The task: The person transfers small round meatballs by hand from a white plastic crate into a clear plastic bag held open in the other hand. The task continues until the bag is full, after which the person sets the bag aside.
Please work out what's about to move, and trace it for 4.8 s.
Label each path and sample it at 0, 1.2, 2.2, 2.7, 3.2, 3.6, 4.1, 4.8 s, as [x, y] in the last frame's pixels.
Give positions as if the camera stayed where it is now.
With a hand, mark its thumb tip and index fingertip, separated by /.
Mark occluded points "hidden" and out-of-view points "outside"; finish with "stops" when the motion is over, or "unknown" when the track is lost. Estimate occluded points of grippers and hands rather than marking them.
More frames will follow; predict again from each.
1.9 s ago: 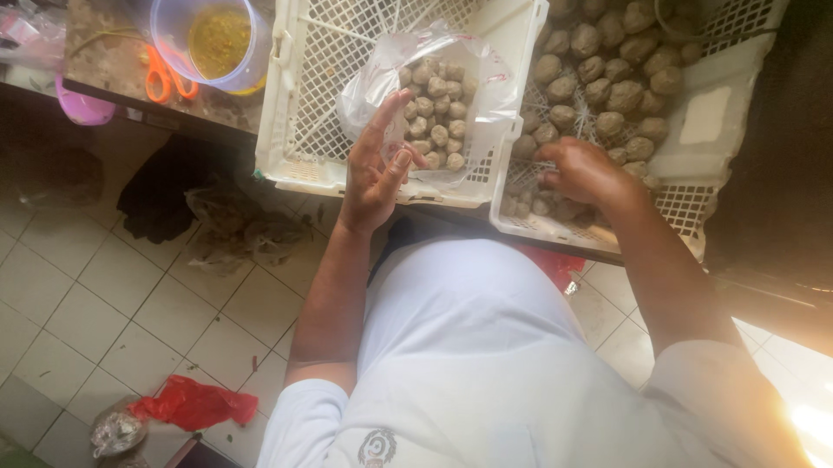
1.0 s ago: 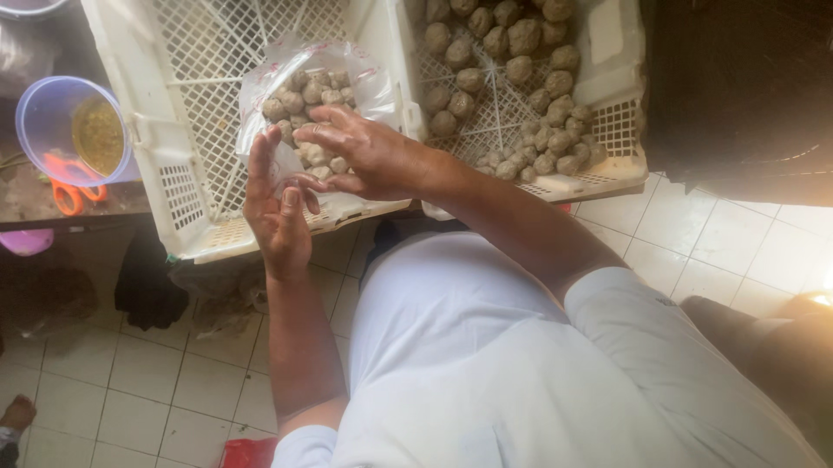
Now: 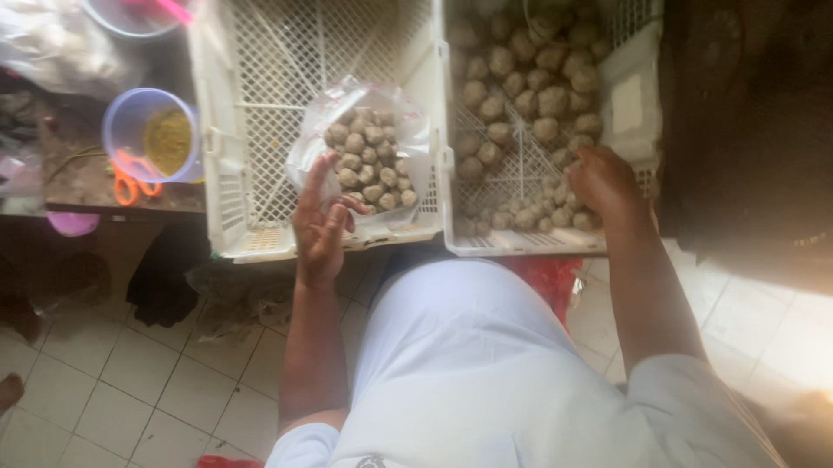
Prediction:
clear plastic bag of meatballs: [362, 153] [345, 158] [359, 142] [348, 151] [355, 154] stops
left hand: [341, 204]/[318, 158] [340, 193]/[319, 145] [324, 186]/[292, 146] [331, 188]/[295, 149] [349, 186]/[320, 146] [351, 187]/[322, 149] [332, 192]/[312, 150] [331, 198]/[314, 151]
right hand: [571, 171]/[579, 156] [520, 191]/[535, 170] [568, 197]/[563, 184] [536, 169]/[533, 160] [433, 183]/[421, 156] [535, 156]/[525, 144] [441, 177]/[431, 155] [487, 195]/[482, 179]

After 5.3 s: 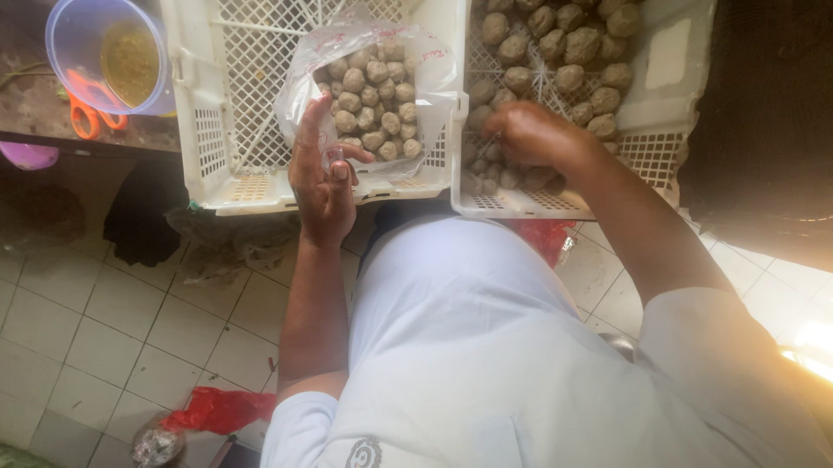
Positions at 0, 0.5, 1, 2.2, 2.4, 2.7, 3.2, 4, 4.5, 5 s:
left hand: [339, 162]/[319, 100] [337, 163]/[320, 103] [343, 162]/[327, 101] [340, 157]/[318, 96] [340, 160]/[317, 97] [340, 158]/[314, 98] [338, 163]/[316, 103] [350, 159]/[328, 93] [358, 161]/[337, 97] [346, 167]/[322, 104]
right hand: [504, 134]/[490, 135] [508, 139]/[512, 138] [461, 95]/[468, 91] [427, 132]/[428, 108] [564, 69]/[566, 65] [583, 115]/[576, 105] [470, 164]/[469, 153] [528, 141]/[522, 119] [484, 153]/[473, 136] [490, 139]/[486, 127]

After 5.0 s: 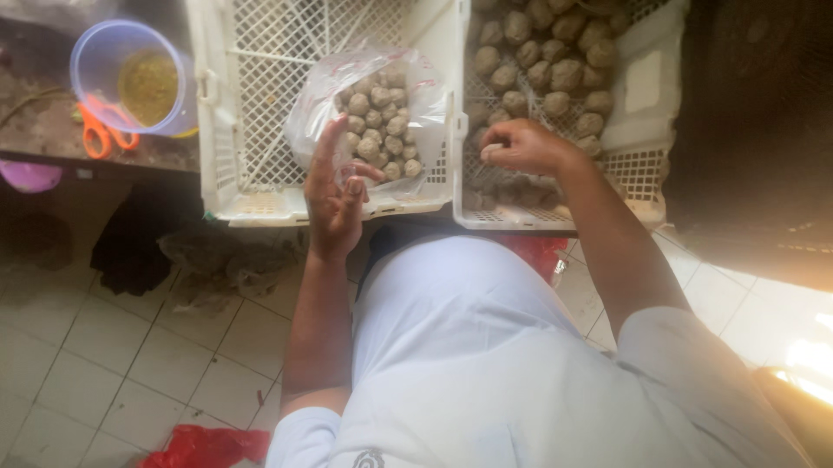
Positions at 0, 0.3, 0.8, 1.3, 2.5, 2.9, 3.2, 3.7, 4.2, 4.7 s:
clear plastic bag of meatballs: [370, 120] [390, 120] [382, 111] [382, 113] [375, 117] [388, 122] [386, 119] [380, 116] [363, 129] [377, 118]
small round meatball: hidden hidden hidden hidden [534, 152] [455, 162] hidden hidden hidden hidden
left hand: [356, 176]/[334, 119] [374, 172]/[356, 118] [364, 171]/[338, 112] [364, 168]/[339, 115] [352, 177]/[336, 117] [353, 183]/[328, 120] [352, 184]/[328, 120] [354, 182]/[330, 119] [359, 185]/[337, 121] [361, 183]/[337, 118]
right hand: [486, 159]/[482, 149] [485, 123]/[479, 93] [519, 180]/[509, 166] [522, 144]/[531, 134] [528, 161]/[522, 146] [450, 186]/[433, 152] [511, 117]/[512, 108] [527, 154]/[517, 149] [483, 157]/[474, 170] [507, 146]/[502, 133]

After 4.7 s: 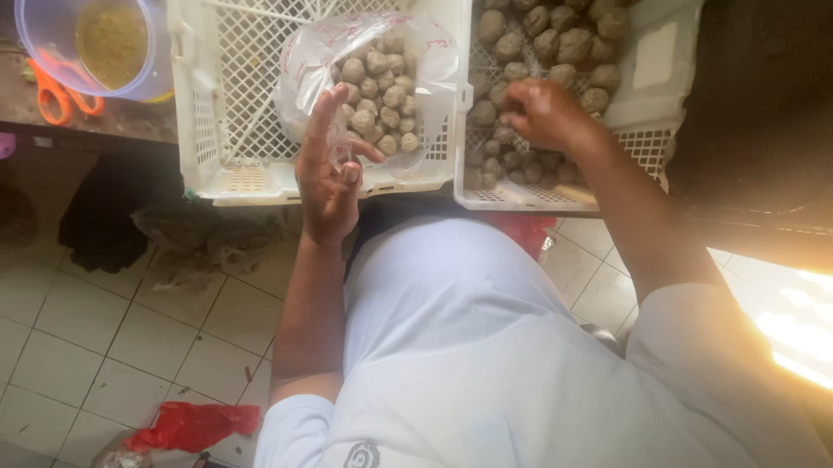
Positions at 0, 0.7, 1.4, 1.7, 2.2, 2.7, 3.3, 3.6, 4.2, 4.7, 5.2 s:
clear plastic bag of meatballs: [371, 94] [374, 90] [384, 92] [388, 85] [394, 78] [394, 66] [391, 61] [394, 64] [380, 86] [382, 98] [378, 90]
left hand: [354, 166]/[327, 93] [358, 162]/[327, 93] [354, 164]/[323, 91] [358, 162]/[330, 91] [359, 157]/[328, 90] [352, 151]/[326, 90] [350, 142]/[326, 90] [351, 143]/[327, 88] [363, 160]/[338, 92] [358, 164]/[333, 95] [346, 157]/[319, 88]
right hand: [507, 123]/[502, 108] [453, 151]/[438, 126] [499, 152]/[494, 136] [441, 127]/[437, 106] outside outside outside outside [542, 145]/[538, 115] [496, 75]/[502, 47] [508, 153]/[500, 137]

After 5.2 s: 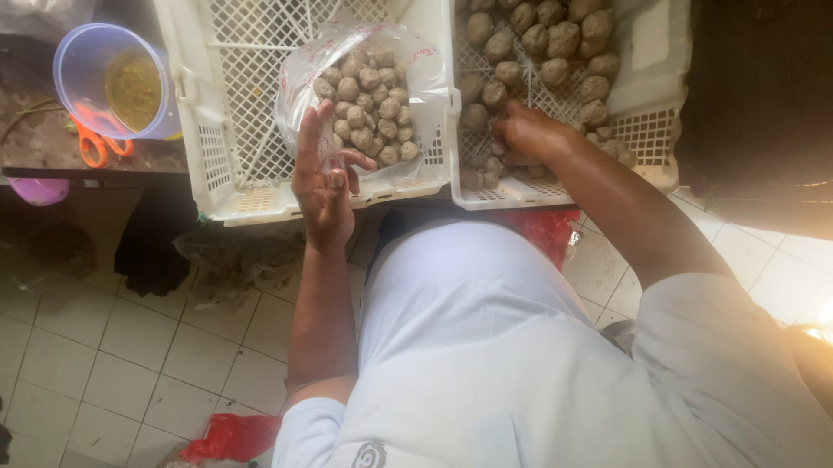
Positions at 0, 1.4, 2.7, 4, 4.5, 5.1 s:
right hand: [506, 150]/[497, 135] [438, 128]/[433, 122] [494, 176]/[476, 168] [480, 146]/[477, 160] [467, 80]/[456, 58] [518, 169]/[527, 147]

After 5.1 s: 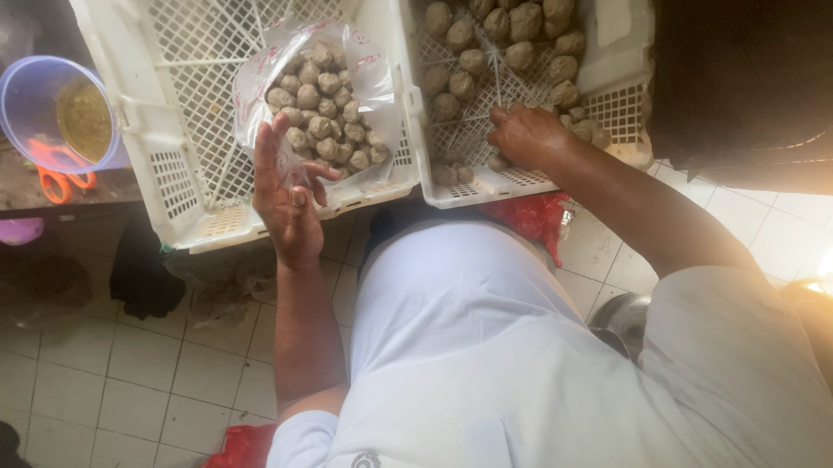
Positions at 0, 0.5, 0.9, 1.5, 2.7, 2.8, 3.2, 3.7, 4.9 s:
clear plastic bag of meatballs: [316, 107] [317, 106] [319, 103] [309, 128] [289, 128] [294, 132] [305, 126] [313, 112] [306, 123]
small round meatball: hidden hidden hidden hidden [485, 148] [443, 190] hidden hidden hidden
left hand: [299, 191]/[263, 122] [293, 192]/[255, 127] [290, 190]/[253, 129] [286, 192]/[249, 136] [299, 199]/[261, 135] [302, 199]/[265, 135] [301, 199]/[266, 134] [300, 193]/[265, 129] [298, 193]/[264, 128]
right hand: [493, 165]/[500, 142] [565, 144]/[550, 134] [493, 133]/[482, 123] [422, 182]/[410, 173] [471, 151]/[464, 154] [446, 199]/[437, 195] [443, 104]/[439, 79] [495, 120]/[466, 119] [469, 152]/[459, 133]

